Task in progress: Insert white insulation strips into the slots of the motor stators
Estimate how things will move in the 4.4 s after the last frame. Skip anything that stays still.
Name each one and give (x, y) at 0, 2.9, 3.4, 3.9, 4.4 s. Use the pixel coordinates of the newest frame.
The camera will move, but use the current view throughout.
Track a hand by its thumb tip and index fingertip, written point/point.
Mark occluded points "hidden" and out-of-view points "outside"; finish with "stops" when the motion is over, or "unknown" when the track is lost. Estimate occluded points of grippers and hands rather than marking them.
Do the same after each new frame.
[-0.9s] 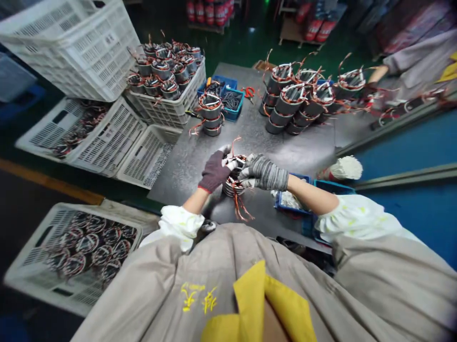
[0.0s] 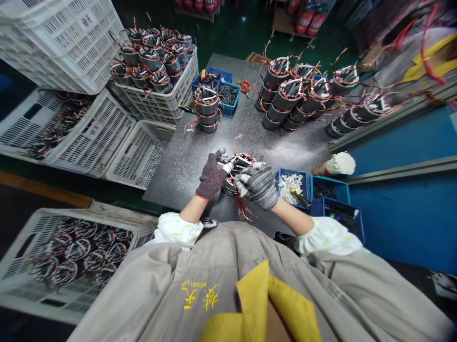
copper-wound motor stator: (240, 169) (198, 174) (201, 168) (196, 170) (196, 170)
left hand: (232, 164)/(224, 152) (213, 171)/(212, 165) (223, 157)/(220, 155) (232, 171)/(223, 162) (232, 171)/(226, 155)
right hand: (234, 179)/(235, 181) (242, 184)/(239, 182) (237, 187)/(239, 184) (243, 179)/(236, 186) unknown

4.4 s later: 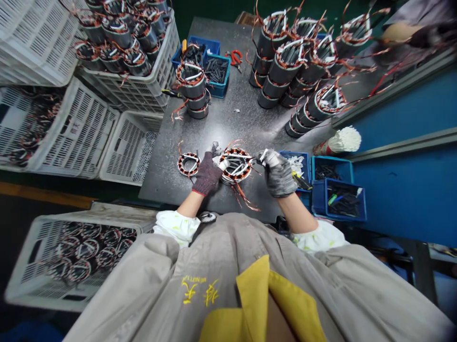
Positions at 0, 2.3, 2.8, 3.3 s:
copper-wound motor stator: (235, 163) (237, 163) (216, 142) (207, 147)
left hand: (227, 160)/(218, 143) (236, 156)/(232, 148) (223, 148)/(215, 149) (222, 157)/(223, 150)

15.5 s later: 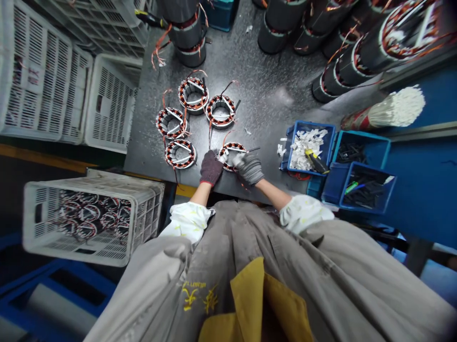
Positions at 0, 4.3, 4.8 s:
copper-wound motor stator: (232, 157) (175, 133) (176, 133)
left hand: (224, 155)/(218, 152) (180, 114)/(176, 100) (276, 139)/(275, 138)
right hand: (231, 153)/(233, 159) (250, 118)/(250, 126) (313, 142)/(301, 146)

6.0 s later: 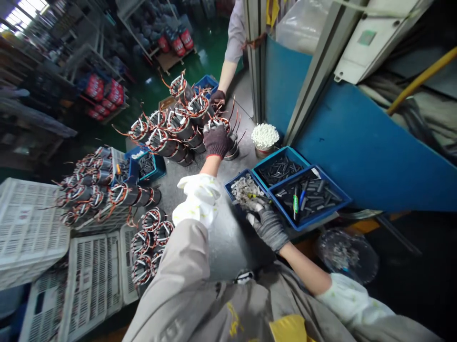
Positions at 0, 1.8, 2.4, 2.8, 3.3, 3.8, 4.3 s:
stack of motor stators: (221, 138) (194, 242) (200, 240) stops
thin black insulation sleeve: hidden hidden (211, 211) (211, 213) (211, 216) (206, 218) (200, 226)
left hand: (231, 139)/(222, 128) (168, 242)/(169, 232) (186, 234)/(185, 223) stops
right hand: (249, 216)/(245, 205) (261, 170)/(266, 169) (210, 212)/(214, 208) (211, 212)/(213, 207) (212, 214)/(215, 209) (205, 217)/(207, 212) (199, 226)/(202, 215)

